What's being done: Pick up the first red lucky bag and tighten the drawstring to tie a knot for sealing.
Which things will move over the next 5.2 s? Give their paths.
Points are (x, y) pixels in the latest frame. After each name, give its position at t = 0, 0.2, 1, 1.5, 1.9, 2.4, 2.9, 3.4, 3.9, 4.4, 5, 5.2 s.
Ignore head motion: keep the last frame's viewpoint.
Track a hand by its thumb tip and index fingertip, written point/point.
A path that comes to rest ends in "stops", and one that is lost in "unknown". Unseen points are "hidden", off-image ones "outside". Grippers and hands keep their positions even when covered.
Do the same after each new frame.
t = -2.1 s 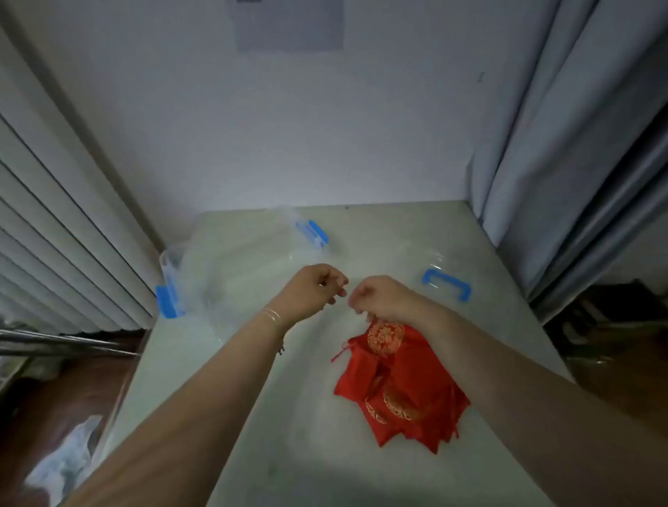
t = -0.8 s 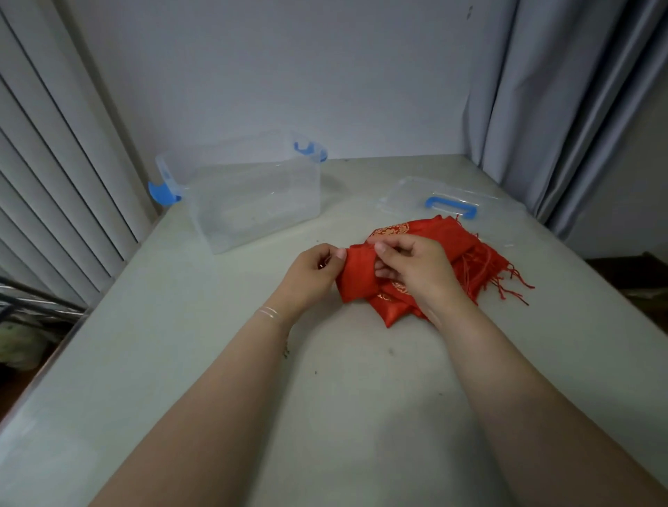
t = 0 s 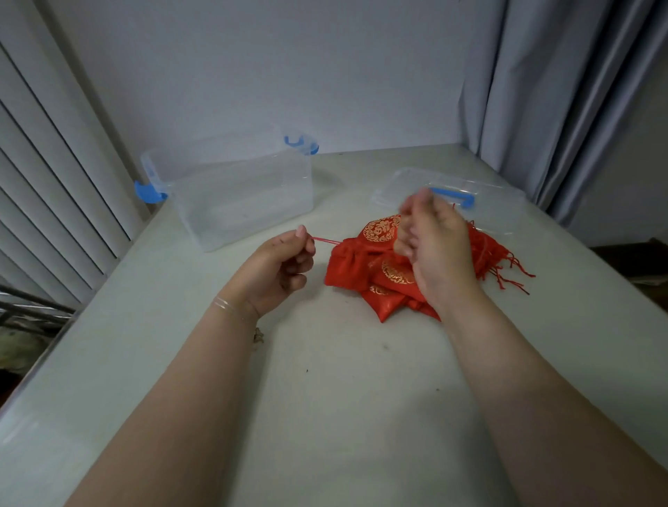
red drawstring lucky bag: (348, 264) (332, 282) (348, 306) (334, 308) (347, 321) (361, 296) (357, 283) (367, 289) (368, 283) (355, 289) (349, 266) (337, 280)
left hand: (309, 228)/(311, 251) (317, 220)/(318, 243) (355, 271)/(356, 263) (353, 266)/(357, 271) (381, 301)/(376, 308) (345, 244)/(349, 256) (341, 258)/(345, 251) (352, 259)/(354, 248) (348, 252)/(354, 249) (355, 250)/(365, 244) (331, 224)/(347, 234) (333, 219)/(345, 236)
right hand: (417, 188)/(401, 210) (327, 252)/(326, 246) (353, 237)/(350, 253) (383, 215)/(377, 226) (376, 213)/(363, 205) (341, 268)/(344, 245) (360, 250)/(363, 261) (356, 259)/(352, 262) (357, 243)/(355, 259) (362, 253)/(361, 254) (364, 246)/(357, 254) (353, 252)/(344, 264)

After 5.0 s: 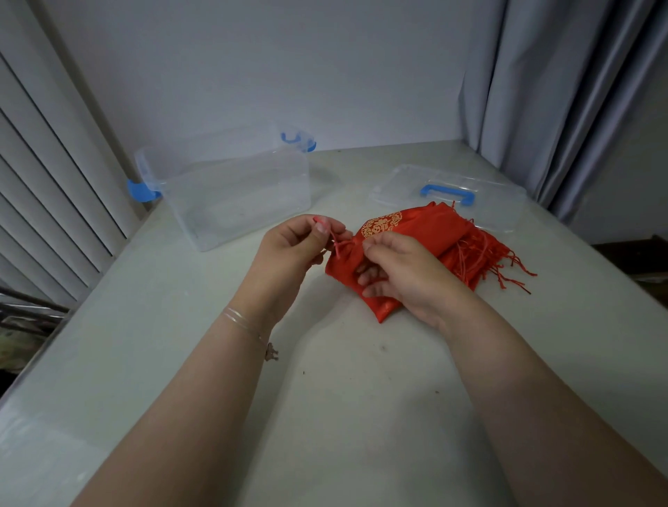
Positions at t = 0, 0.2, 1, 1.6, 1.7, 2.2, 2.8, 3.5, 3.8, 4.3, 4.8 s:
red drawstring lucky bag: (345, 266) (333, 280) (352, 298) (369, 294) (361, 296) (346, 288) (360, 279) (360, 290) (359, 293) (362, 280) (328, 276)
left hand: (327, 222)/(344, 233) (329, 217)/(342, 235) (342, 277)/(349, 284) (351, 254)/(352, 260) (346, 253)/(352, 255) (337, 260)/(338, 256) (341, 251)/(352, 242) (350, 245)/(355, 242) (356, 245)/(357, 244) (348, 241)/(349, 243) (319, 228)/(319, 233)
right hand: (361, 245)/(354, 253) (350, 251)/(340, 264) (336, 257)/(337, 253) (349, 251)/(336, 260) (348, 261)/(342, 272) (340, 261)/(346, 272) (353, 249)/(352, 262) (361, 254)/(349, 247) (362, 258)/(357, 254) (374, 246)/(371, 252) (363, 242)/(365, 238)

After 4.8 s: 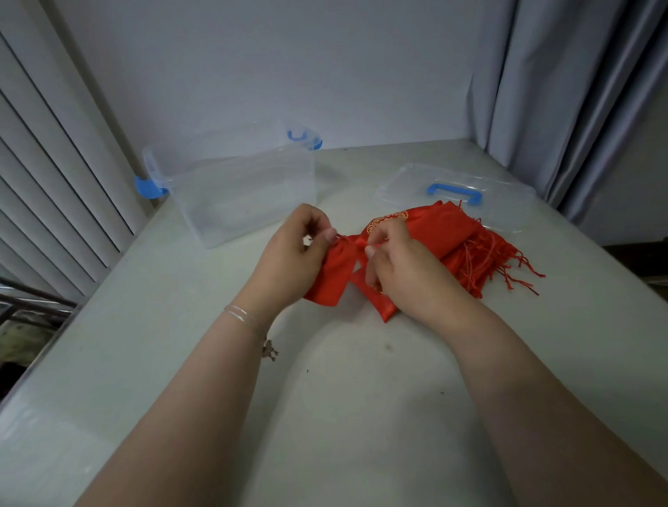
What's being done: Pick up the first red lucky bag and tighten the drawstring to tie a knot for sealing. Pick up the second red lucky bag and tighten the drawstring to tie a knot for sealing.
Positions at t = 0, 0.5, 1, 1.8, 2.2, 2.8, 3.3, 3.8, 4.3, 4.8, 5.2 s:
red drawstring lucky bag: (333, 274) (261, 271) (234, 282) stops
red drawstring lucky bag: (444, 228) (426, 239) (370, 253) (367, 272) (370, 261) (331, 315) (342, 333) (367, 308) (360, 292) (362, 287) (347, 280)
left hand: (325, 226)/(324, 231) (250, 243)/(243, 244) (347, 215)/(357, 240) (319, 213)/(315, 239) (315, 214)/(301, 250) (352, 262)/(352, 260) (368, 275)/(365, 277) (364, 254)/(368, 252) (345, 239)/(352, 236) (351, 253)/(352, 237) (342, 240)/(355, 232)
right hand: (369, 240)/(371, 237) (445, 218)/(469, 212) (386, 215)/(385, 210) (368, 231)/(391, 258) (399, 211)/(416, 236) (358, 248)/(378, 274) (368, 231)/(358, 245) (372, 230)/(370, 247) (368, 227)/(366, 240) (365, 238)/(354, 248) (357, 242)/(357, 253)

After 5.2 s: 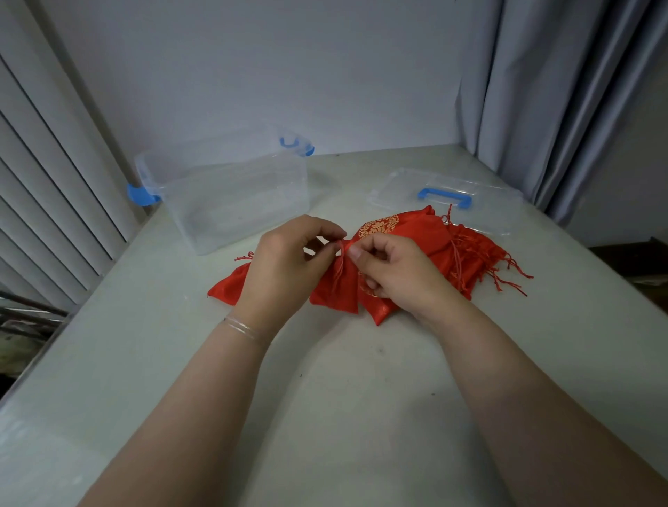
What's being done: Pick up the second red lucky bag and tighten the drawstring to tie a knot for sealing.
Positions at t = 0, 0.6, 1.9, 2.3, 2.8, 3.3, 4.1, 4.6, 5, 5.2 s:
red drawstring lucky bag: (336, 283) (341, 275) (338, 286) (338, 305) (350, 301) (342, 299) (352, 315) (333, 304) (329, 312) (349, 313)
left hand: (334, 245)/(346, 236) (323, 231)/(336, 231) (325, 241)/(329, 245) (345, 279)/(348, 271) (343, 254)/(343, 256) (339, 250)/(350, 249) (344, 270)/(348, 273) (335, 248)/(340, 251) (334, 252)/(340, 255) (344, 260)/(346, 262)
right hand: (348, 246)/(348, 257) (364, 235)/(362, 254) (347, 242)/(352, 261) (334, 253)/(343, 261) (344, 260)/(328, 249) (350, 245)/(349, 257) (348, 236)/(354, 246) (346, 244)/(343, 228) (349, 242)/(350, 243) (344, 239)/(343, 241)

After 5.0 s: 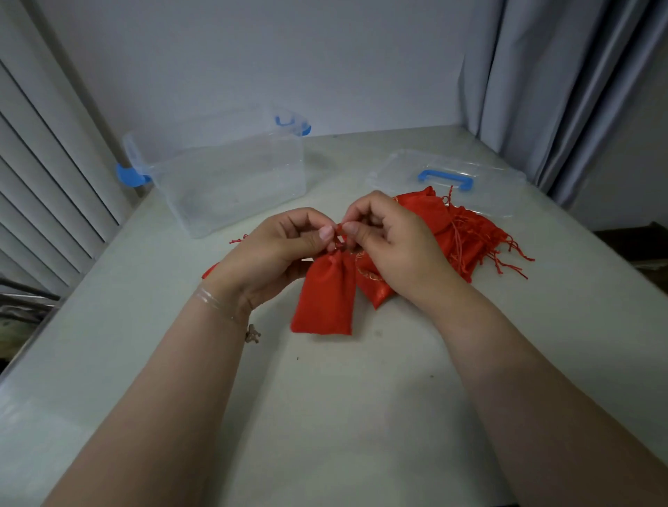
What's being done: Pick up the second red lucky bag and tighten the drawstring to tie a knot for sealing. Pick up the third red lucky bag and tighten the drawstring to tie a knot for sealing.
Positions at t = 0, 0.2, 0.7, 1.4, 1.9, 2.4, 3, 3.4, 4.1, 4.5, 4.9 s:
red drawstring lucky bag: (326, 295) (349, 301) (338, 283) (356, 292) (359, 282) (356, 284) (351, 277) (345, 273) (271, 250) (250, 264) (202, 275)
red drawstring lucky bag: (427, 211) (427, 211) (427, 211) (427, 211) (427, 211) (427, 211) (427, 211) (427, 211) (427, 211) (415, 223) (345, 251)
left hand: (331, 234)/(337, 237) (341, 242)/(344, 244) (330, 230)/(335, 233) (339, 240)/(343, 228) (331, 240)/(341, 239) (344, 235)/(345, 229) (330, 222)/(332, 227) (339, 213)/(338, 221) (270, 201)/(278, 205) (234, 228)/(230, 219) (326, 203)/(339, 241)
right hand: (346, 223)/(348, 223) (342, 220)/(341, 222) (343, 228)/(348, 233) (346, 240)/(337, 249) (344, 234)/(349, 254) (354, 239)/(346, 234) (359, 234)/(355, 244) (357, 231)/(360, 231) (373, 217)/(390, 194) (425, 213)/(441, 204) (345, 238)/(344, 222)

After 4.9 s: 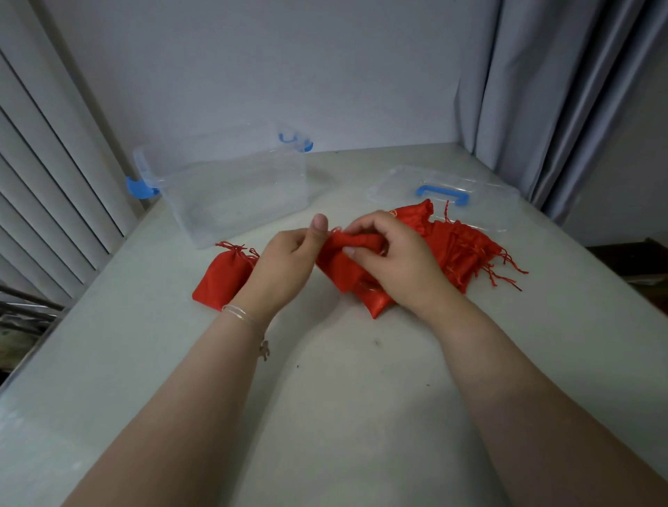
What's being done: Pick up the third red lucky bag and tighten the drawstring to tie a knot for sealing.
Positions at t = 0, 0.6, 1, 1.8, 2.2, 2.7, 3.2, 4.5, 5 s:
red drawstring lucky bag: (344, 260) (343, 282) (336, 264) (343, 294) (331, 302) (336, 259) (323, 260) (354, 272) (355, 279)
left hand: (327, 216)/(339, 251) (300, 220)/(311, 236) (278, 209)/(268, 230) (359, 225)/(348, 206) (362, 260)/(367, 257) (359, 259)/(349, 253) (328, 231)/(334, 220) (334, 241)/(343, 237) (340, 240)/(349, 233)
right hand: (344, 249)/(344, 233) (336, 262)/(338, 260) (361, 230)/(366, 249) (326, 257)/(323, 269) (377, 202)/(353, 227) (379, 207)/(370, 234) (373, 213)/(368, 235) (342, 244)/(346, 249) (351, 250)/(345, 244)

